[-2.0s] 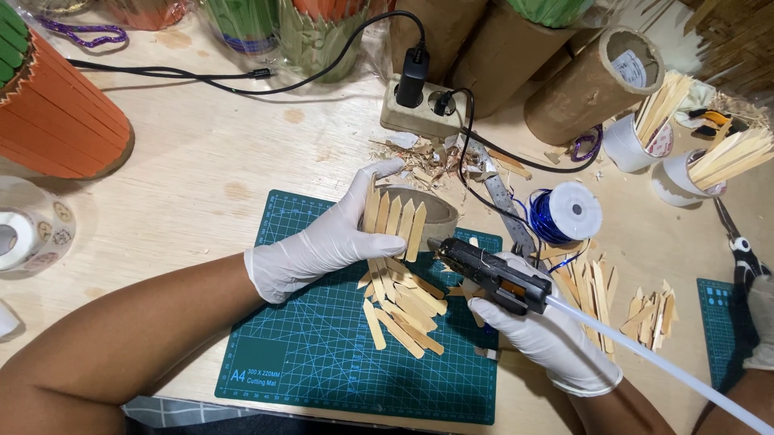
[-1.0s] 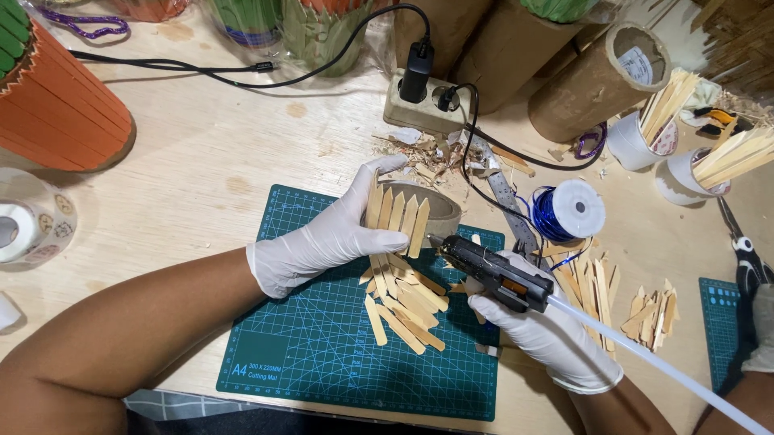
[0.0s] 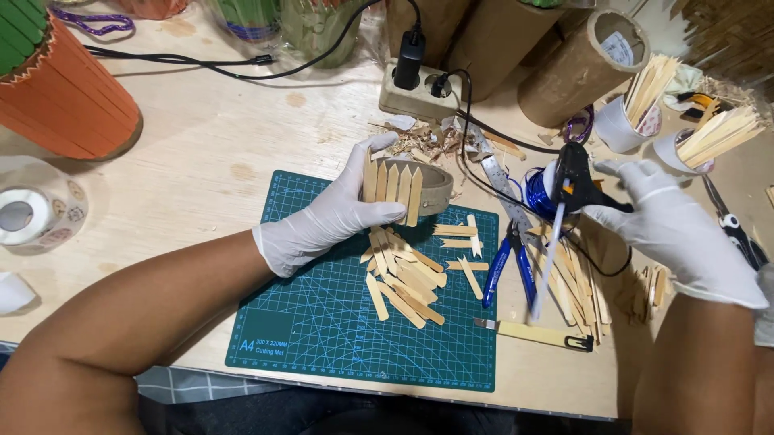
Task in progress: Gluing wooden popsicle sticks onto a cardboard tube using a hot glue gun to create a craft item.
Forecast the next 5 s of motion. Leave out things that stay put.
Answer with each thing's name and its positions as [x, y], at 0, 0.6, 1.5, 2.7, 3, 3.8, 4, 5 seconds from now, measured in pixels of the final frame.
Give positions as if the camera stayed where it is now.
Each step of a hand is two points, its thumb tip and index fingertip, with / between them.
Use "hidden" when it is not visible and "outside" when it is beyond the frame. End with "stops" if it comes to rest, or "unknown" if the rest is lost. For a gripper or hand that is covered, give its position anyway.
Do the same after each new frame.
cardboard ring with pointed sticks glued on: [406, 188] [407, 188] [406, 189] [414, 206] [417, 210] [417, 205] [414, 202] [408, 188]
pointed wooden popsicle stick: hidden hidden hidden [469, 234] [458, 236] [440, 247] stops
left hand: [402, 208]/[392, 139] [403, 208]/[395, 139] [403, 210]/[394, 138] [410, 232]/[406, 154] [415, 243]/[416, 161] [410, 241]/[407, 153] [408, 234]/[403, 150] [403, 216]/[393, 136]
right hand: [583, 214]/[590, 166] [436, 323]/[403, 297] [418, 325]/[407, 302] [466, 261]/[477, 193] [460, 266]/[477, 191] [512, 209]/[508, 232] [549, 199]/[492, 237] [439, 263]/[440, 226]

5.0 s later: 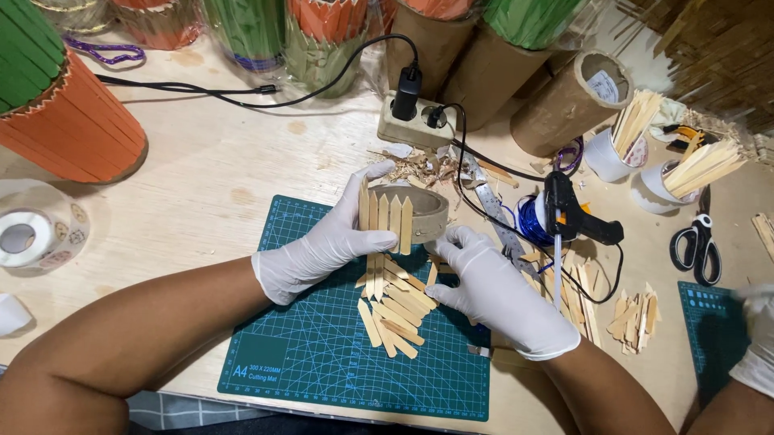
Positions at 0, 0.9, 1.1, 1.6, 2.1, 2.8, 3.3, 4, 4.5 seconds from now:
cardboard ring with pointed sticks glued on: [403, 216] [407, 230] stops
pointed wooden popsicle stick: [433, 272] [435, 246] stops
left hand: [397, 244]/[389, 166] [409, 253]/[402, 180] stops
right hand: [433, 288]/[434, 252] [430, 272]/[443, 235] [429, 269]/[439, 235] stops

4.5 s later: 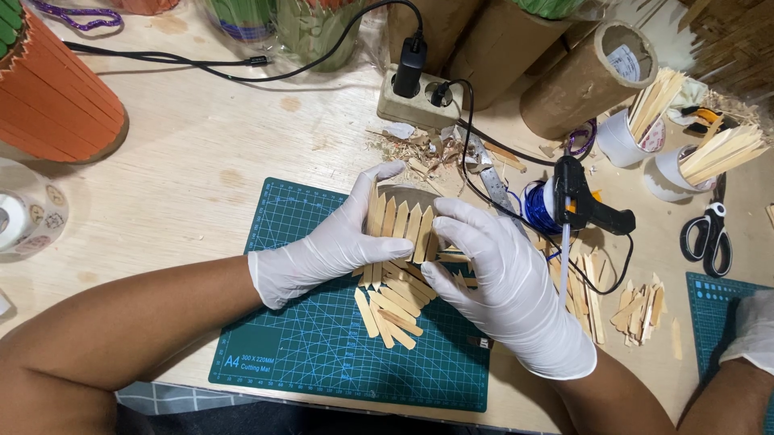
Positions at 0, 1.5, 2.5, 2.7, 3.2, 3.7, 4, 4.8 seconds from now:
cardboard ring with pointed sticks glued on: [408, 221] [411, 230] [409, 208] [409, 210] [410, 212] [411, 214] [412, 214] [410, 203]
black hot glue gun: [577, 197] [573, 194] [490, 211] [471, 214] [449, 229] [443, 233] [443, 234] [510, 232]
left hand: [410, 247]/[402, 166] [399, 260]/[404, 165] [392, 251]/[390, 183] [395, 256]/[401, 174] [397, 258]/[407, 180] [398, 261]/[407, 183] [400, 263]/[406, 188] [408, 241]/[400, 155]
right hand: [426, 262]/[440, 224] [603, 229]/[594, 178] [454, 248]/[467, 212] [455, 233]/[459, 216] [433, 255]/[444, 214] [431, 261]/[436, 216] [429, 266]/[436, 218] [449, 270]/[462, 234]

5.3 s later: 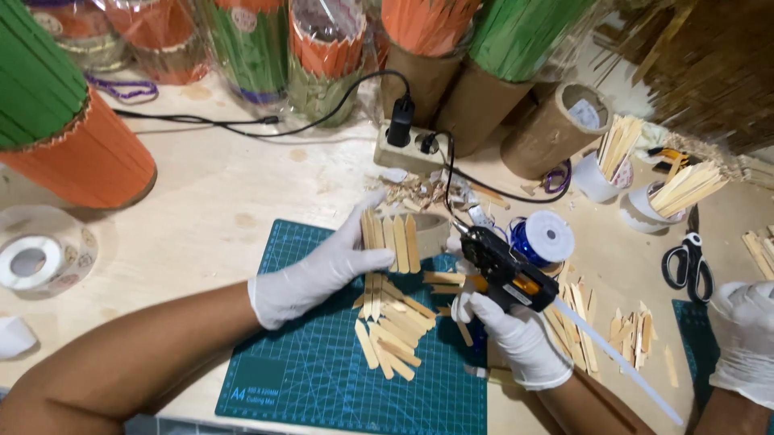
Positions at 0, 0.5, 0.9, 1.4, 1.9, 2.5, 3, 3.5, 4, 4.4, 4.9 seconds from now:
black hot glue gun: [507, 267] [501, 283] [489, 293] [477, 289] [476, 288] [475, 285] [476, 287] [472, 294] [541, 244] [557, 237] [557, 237]
right hand: [470, 293]/[462, 245] [471, 310]/[479, 283] [471, 321]/[489, 278] [456, 311]/[460, 296] [456, 308]/[458, 286] [451, 305]/[454, 297] [450, 304]/[455, 300] [457, 311]/[459, 302] [550, 278]/[549, 233] [567, 268]/[572, 226] [410, 359]/[388, 330]

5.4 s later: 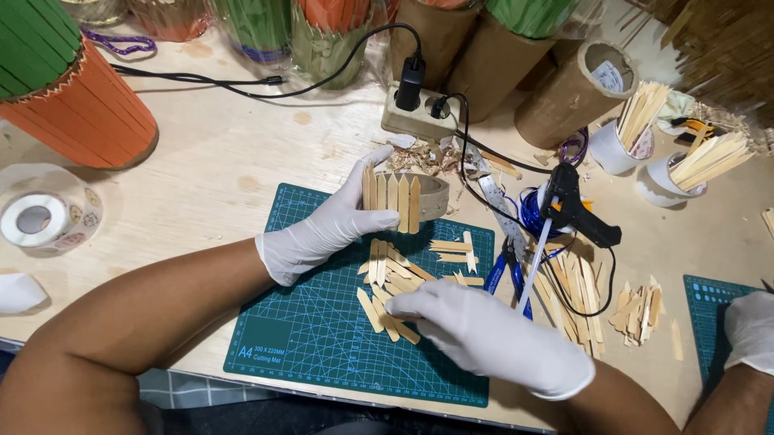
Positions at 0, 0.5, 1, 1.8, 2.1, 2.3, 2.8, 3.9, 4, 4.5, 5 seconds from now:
cardboard ring with pointed sticks glued on: [404, 201] [404, 203] [408, 206] [415, 227] [413, 226] [414, 225] [412, 219] [412, 221] [413, 222] stops
pointed wooden popsicle stick: [414, 205] [415, 210] [415, 214] [421, 235] [420, 230] [420, 229] [419, 224] [423, 228] [424, 231] [426, 236] [429, 238]
pointed wooden popsicle stick with brown streak: hidden [475, 236] [473, 250] [448, 233] [451, 228] [451, 233] [453, 222] [443, 226] [442, 230] [437, 236] [437, 239]
left hand: [398, 216]/[390, 151] [401, 225]/[389, 150] [401, 228]/[394, 151] [407, 251]/[413, 180] [409, 241]/[416, 177] [407, 244]/[414, 178] [409, 242]/[408, 161] [405, 245]/[403, 163] [410, 251]/[405, 165] [412, 254]/[407, 167] [412, 258]/[408, 171]
right hand: [422, 325]/[392, 307] [474, 264]/[475, 200] [464, 289]/[465, 205] [435, 260]/[460, 193] [437, 261]/[473, 177] [433, 258]/[470, 179] [434, 250]/[484, 179] [430, 251]/[462, 197] [428, 251]/[458, 200] [424, 255]/[440, 209] [425, 254]/[436, 210]

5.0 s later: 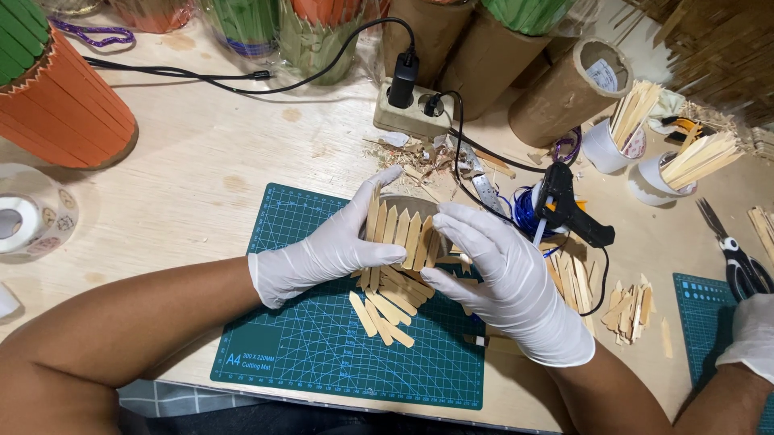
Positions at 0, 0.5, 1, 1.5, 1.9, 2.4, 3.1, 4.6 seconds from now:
cardboard ring with pointed sticks glued on: [405, 232] [404, 232] [404, 232] [403, 232] [399, 211] [399, 220] [407, 227] [394, 216]
black hot glue gun: [565, 204] [565, 204] [565, 204] [565, 204] [565, 204] [557, 202] [520, 263] [478, 284]
pointed wooden popsicle stick: [423, 243] [422, 244] [422, 245] [421, 245] [407, 221] [402, 227] [410, 241] [396, 228]
pointed wooden popsicle stick with brown streak: [433, 245] [431, 246] [431, 246] [431, 246] [419, 220] [415, 227] [421, 241] [407, 231]
left hand: [407, 264]/[402, 172] [408, 261]/[402, 172] [409, 264]/[404, 175] [408, 262]/[402, 174] [391, 236]/[389, 164] [386, 240]/[389, 150] [393, 254]/[389, 157] [386, 235]/[385, 143]
right hand: [420, 260]/[431, 216] [423, 259]/[431, 219] [420, 260]/[430, 218] [422, 262]/[430, 217] [588, 222]/[591, 161] [569, 240]/[590, 171] [455, 284]/[445, 289] [455, 306]/[440, 278]

